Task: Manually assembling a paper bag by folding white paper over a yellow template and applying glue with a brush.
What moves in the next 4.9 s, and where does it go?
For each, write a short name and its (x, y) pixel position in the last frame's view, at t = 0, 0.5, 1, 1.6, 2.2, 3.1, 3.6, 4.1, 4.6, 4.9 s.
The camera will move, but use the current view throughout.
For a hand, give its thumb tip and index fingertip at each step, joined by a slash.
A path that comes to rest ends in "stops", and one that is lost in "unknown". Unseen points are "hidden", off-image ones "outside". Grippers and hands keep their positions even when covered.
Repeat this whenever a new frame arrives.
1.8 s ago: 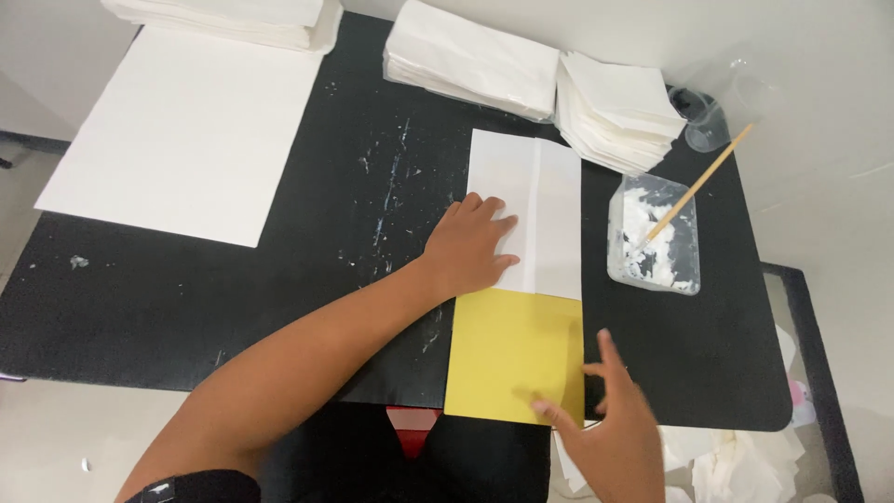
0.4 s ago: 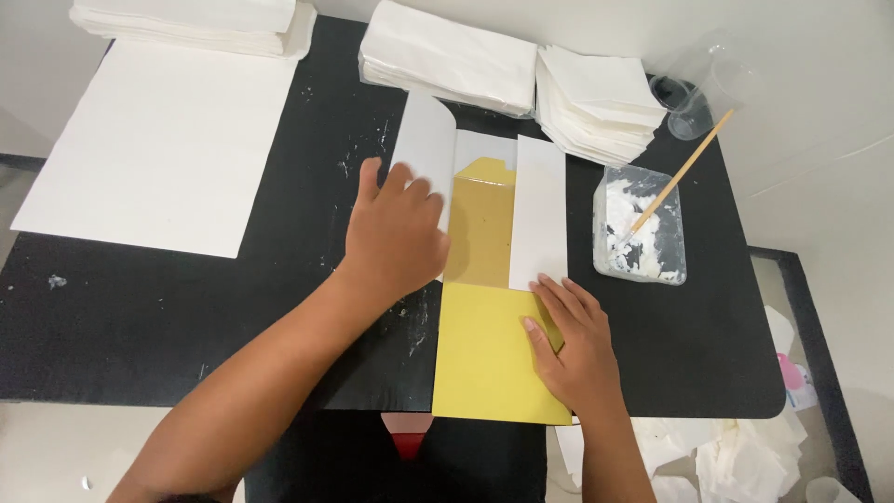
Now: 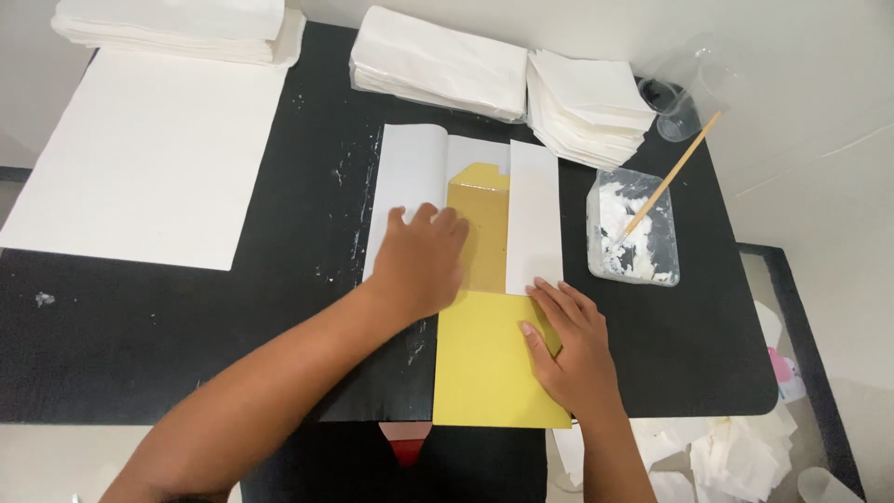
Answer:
long wooden glue brush: (668, 179) (668, 179) (668, 179) (668, 179) (668, 179) (668, 179) (700, 170) (770, 163) (777, 167) (809, 178)
left hand: (455, 262)/(456, 232) (509, 290)/(489, 238) (460, 240)/(425, 190) (382, 264)/(441, 217) (344, 258)/(356, 268) (517, 307)/(521, 268) stops
right hand: (527, 327)/(528, 290) (528, 325)/(529, 289) (526, 333)/(529, 292) (525, 333)/(528, 290) (524, 335)/(528, 292) (692, 174)/(707, 189) (694, 176)/(694, 171) (746, 179)/(748, 168) (755, 183)/(757, 171) (795, 185)/(797, 175)

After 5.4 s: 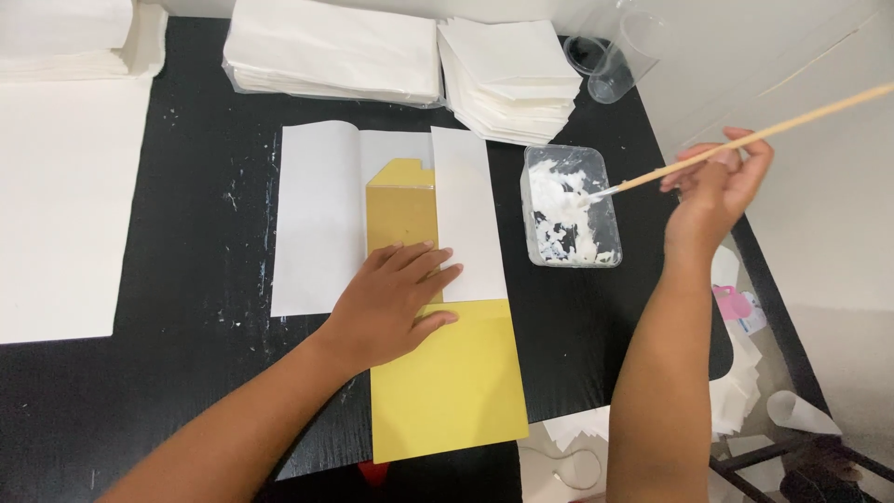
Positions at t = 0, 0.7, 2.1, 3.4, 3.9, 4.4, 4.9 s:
long wooden glue brush: (738, 142) (710, 161) (364, 179) (355, 239) (352, 235) (348, 226) (345, 226)
left hand: (453, 316)/(457, 271) (453, 315)/(450, 258) (449, 312)/(438, 274) (431, 309)/(417, 269) (436, 309)/(422, 268) stops
right hand: (724, 153)/(723, 138) (711, 159)/(718, 139) (348, 198)/(359, 173) (318, 265)/(324, 247) (317, 268)/(325, 246) (317, 253)/(328, 232) (317, 256)/(319, 232)

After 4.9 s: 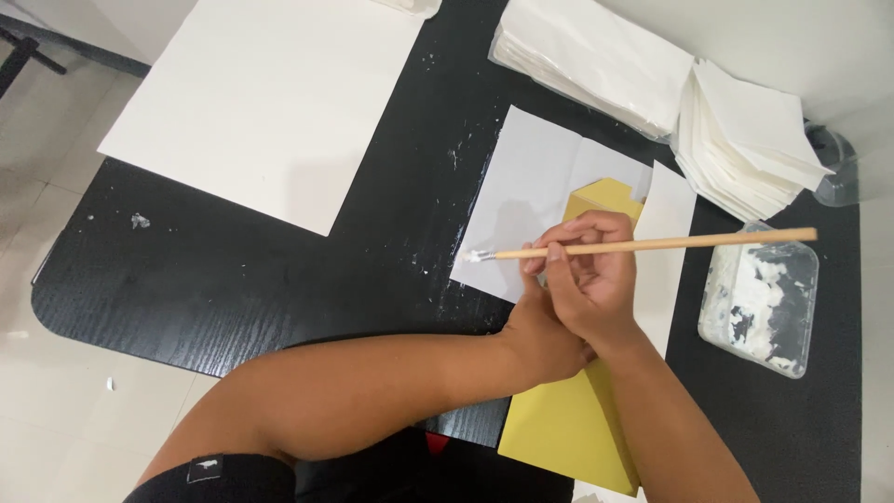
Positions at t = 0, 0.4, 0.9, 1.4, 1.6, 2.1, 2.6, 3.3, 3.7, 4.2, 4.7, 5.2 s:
left hand: (609, 344)/(595, 291) (609, 348)/(600, 291) (606, 343)/(596, 288) (602, 343)/(595, 285) (600, 342)/(599, 282) (601, 342)/(598, 283) (597, 342)/(597, 282) (603, 341)/(599, 294) (605, 340)/(599, 281) (612, 339)/(601, 279) (605, 341)/(592, 294) (601, 343)/(581, 306)
right hand: (550, 248)/(568, 229) (551, 245)/(570, 224) (563, 243)/(584, 220) (565, 231)/(579, 218) (556, 237)/(567, 227) (567, 230)/(578, 218) (562, 237)/(567, 221) (545, 254)/(548, 240) (553, 251)/(556, 237) (548, 258)/(551, 245) (569, 240)/(573, 222) (572, 226)/(581, 213)

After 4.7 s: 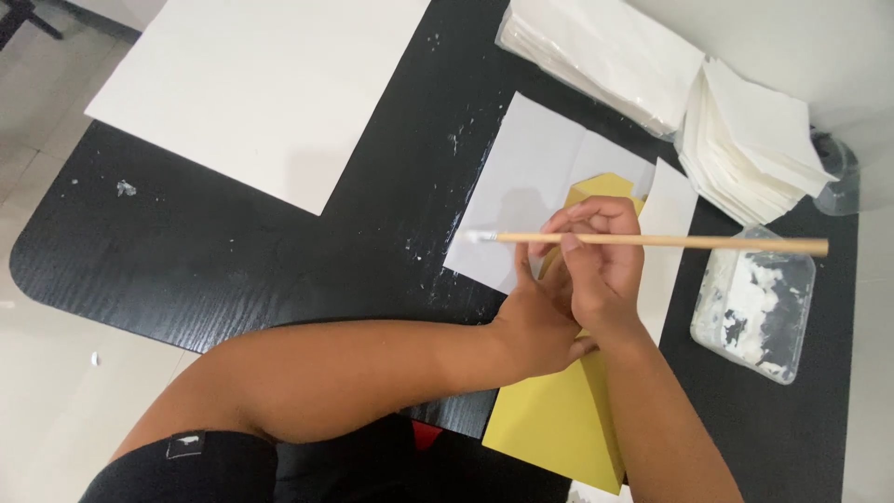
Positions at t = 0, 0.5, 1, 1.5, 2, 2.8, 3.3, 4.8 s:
long wooden glue brush: (647, 240) (644, 240) (639, 254) (637, 254) (633, 248) (634, 256) (638, 249) (631, 269)
right hand: (569, 231)/(574, 214) (573, 218)/(583, 204) (565, 220)/(584, 206) (553, 228)/(570, 207) (557, 223)/(573, 203) (553, 232)/(562, 210) (560, 223)/(570, 203) (533, 253)/(538, 242)

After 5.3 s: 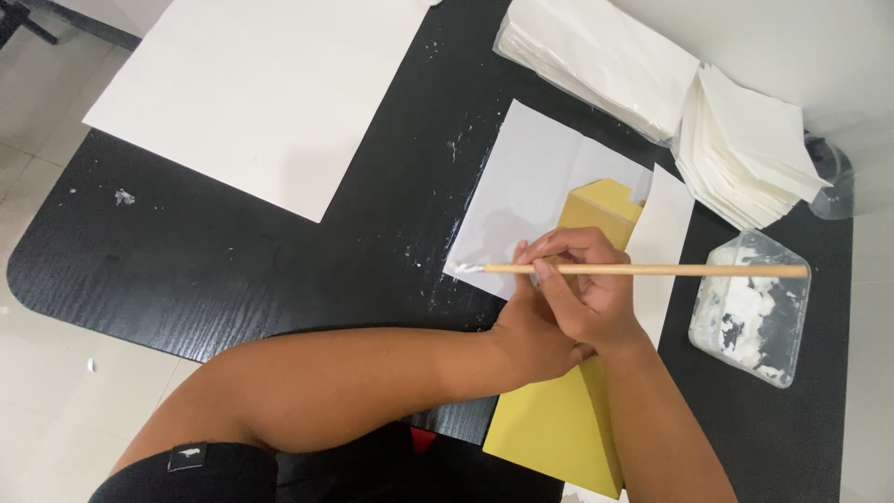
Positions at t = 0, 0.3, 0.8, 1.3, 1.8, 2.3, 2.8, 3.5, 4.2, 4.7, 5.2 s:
long wooden glue brush: (631, 270) (722, 262) outside outside outside outside outside outside outside outside outside
left hand: (600, 345)/(589, 294) (604, 350)/(604, 300) (596, 351)/(616, 294) (599, 351)/(621, 295) (599, 350)/(622, 294) (599, 351)/(622, 294) (601, 353)/(610, 298) stops
right hand: (536, 257)/(542, 248) (636, 248)/(648, 235) outside outside (881, 286)/(880, 286) outside (847, 274)/(857, 270) (852, 269)/(861, 273) (869, 271)/(874, 273) (852, 269)/(854, 269) (859, 269)/(868, 271)

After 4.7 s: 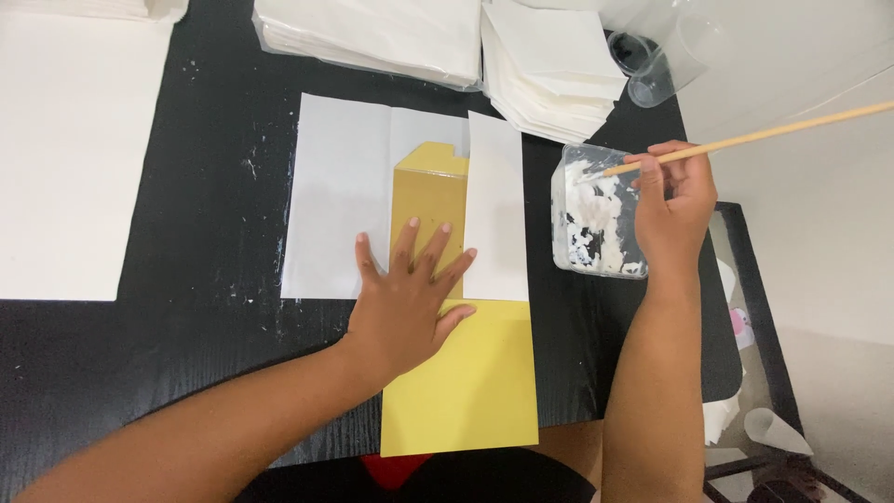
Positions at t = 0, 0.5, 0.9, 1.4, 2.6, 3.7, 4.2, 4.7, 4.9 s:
long wooden glue brush: (738, 140) (741, 145) (741, 141) (733, 130) (736, 134) (736, 157) (657, 141) outside (415, 28)
right hand: (651, 151)/(653, 150) (655, 149)/(663, 147) (657, 153)/(669, 150) (640, 159)/(646, 154) (649, 162)/(655, 155) (692, 149)/(705, 144) (662, 132)/(674, 125) (310, 63)/(321, 60) (316, 89)/(322, 86)

